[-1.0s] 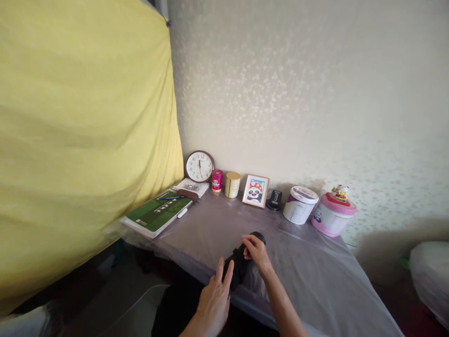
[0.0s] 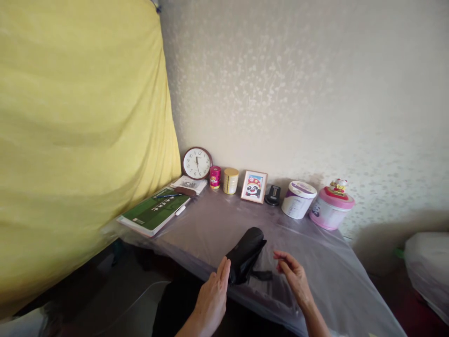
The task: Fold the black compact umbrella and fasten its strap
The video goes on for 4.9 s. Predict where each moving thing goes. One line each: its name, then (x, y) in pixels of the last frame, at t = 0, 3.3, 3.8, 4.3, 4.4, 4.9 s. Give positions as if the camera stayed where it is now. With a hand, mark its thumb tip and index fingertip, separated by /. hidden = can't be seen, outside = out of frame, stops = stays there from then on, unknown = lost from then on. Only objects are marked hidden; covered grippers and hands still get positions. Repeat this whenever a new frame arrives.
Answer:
black compact umbrella: (245, 255) (246, 246) (255, 255) (266, 270) stops
left hand: (216, 291)/(229, 261) (235, 277)/(236, 253) (230, 282)/(229, 251) (236, 304)/(239, 264) (235, 306)/(240, 264) (236, 312)/(241, 269)
right hand: (279, 259)/(274, 253) (270, 261)/(269, 263) (296, 285)/(300, 288) (313, 272)/(312, 273) (308, 256)/(304, 249) (266, 238)/(258, 237)

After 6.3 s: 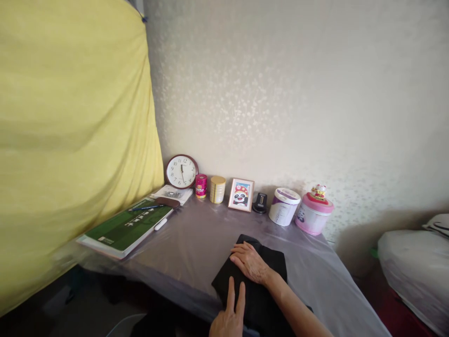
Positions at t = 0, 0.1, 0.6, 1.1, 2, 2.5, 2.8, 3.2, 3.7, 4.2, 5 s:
black compact umbrella: (250, 281) (250, 280) (251, 279) (250, 274) (247, 272) (244, 269) (246, 270) (245, 273) (248, 271) (247, 271) (244, 268)
left hand: (228, 322)/(243, 285) (228, 322)/(242, 284) (226, 332)/(239, 277) (228, 329)/(233, 275) (231, 315)/(229, 284) (232, 319)/(237, 276) (228, 326)/(237, 278) (229, 332)/(236, 275) (228, 320)/(233, 273) (228, 321)/(233, 274) (229, 313)/(230, 280)
right hand: (233, 257)/(229, 259) (235, 251)/(232, 254) (263, 232)/(260, 230) (275, 276)/(274, 269) (229, 252)/(229, 246) (225, 265)/(219, 272) (227, 268)/(224, 275) (230, 246)/(229, 253) (259, 233)/(255, 231) (271, 270)/(271, 269) (231, 243)/(232, 241)

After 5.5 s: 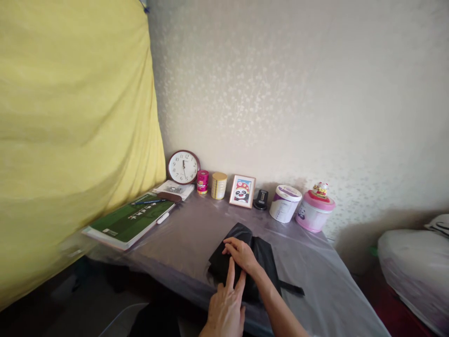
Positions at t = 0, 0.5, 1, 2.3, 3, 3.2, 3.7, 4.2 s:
left hand: (234, 310)/(244, 269) (229, 307)/(239, 265) (227, 306)/(237, 263) (229, 306)/(234, 263) (230, 303)/(232, 263) (230, 304)/(231, 264) (228, 300)/(224, 267) (223, 305)/(239, 267)
right hand: (228, 244)/(223, 242) (232, 258)/(225, 258) (234, 233)/(230, 236) (278, 252)/(275, 258) (261, 239)/(257, 238) (246, 229)/(244, 228) (229, 235)/(231, 232) (223, 244)/(219, 243)

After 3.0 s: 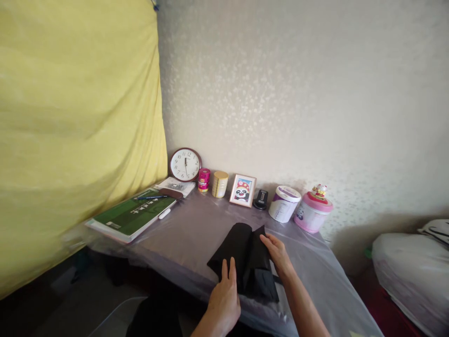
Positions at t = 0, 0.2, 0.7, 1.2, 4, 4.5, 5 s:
right hand: (261, 236)/(257, 236) (246, 227)/(244, 225) (230, 232)/(231, 229) (224, 240)/(220, 239) unknown

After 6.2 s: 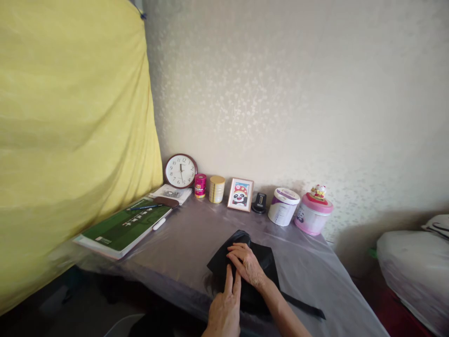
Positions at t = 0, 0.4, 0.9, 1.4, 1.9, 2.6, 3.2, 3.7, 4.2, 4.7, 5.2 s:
left hand: (223, 313)/(238, 272) (225, 318)/(238, 271) (224, 310)/(238, 270) (224, 312)/(238, 270) (226, 305)/(230, 271) (231, 300)/(231, 279) (230, 307)/(235, 271) (227, 302)/(234, 268) (225, 299)/(234, 269) (223, 309)/(233, 269) (227, 309)/(232, 274)
right hand: (231, 255)/(225, 257) (234, 237)/(230, 238) (262, 237)/(259, 236) (266, 264)/(267, 266) (243, 239)/(240, 237) (229, 244)/(227, 240) (229, 253)/(223, 256) (234, 232)/(230, 237) (273, 257)/(272, 258) (263, 261)/(261, 264) (240, 242)/(237, 243)

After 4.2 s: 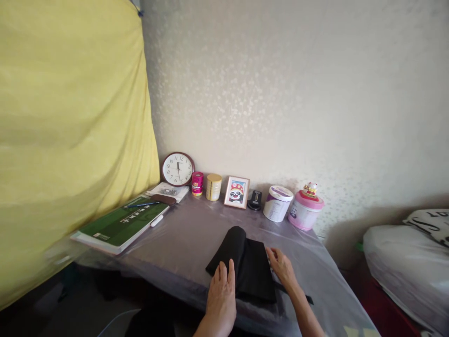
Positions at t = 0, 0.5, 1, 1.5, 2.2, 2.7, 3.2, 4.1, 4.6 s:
black compact umbrella: (241, 264) (239, 264) (236, 262) (234, 261) (235, 260) (234, 261) (237, 262) (235, 262) (231, 260)
left hand: (221, 288)/(230, 261) (220, 297)/(230, 261) (224, 297)/(228, 266) (227, 288)/(227, 270) (229, 302)/(234, 263) (225, 303)/(231, 262) (223, 301)/(232, 261) stops
right hand: (267, 249)/(266, 251) (258, 252)/(255, 256) (236, 235)/(233, 237) (228, 240)/(228, 238) (229, 246)/(224, 247) (230, 228)/(226, 231) unknown

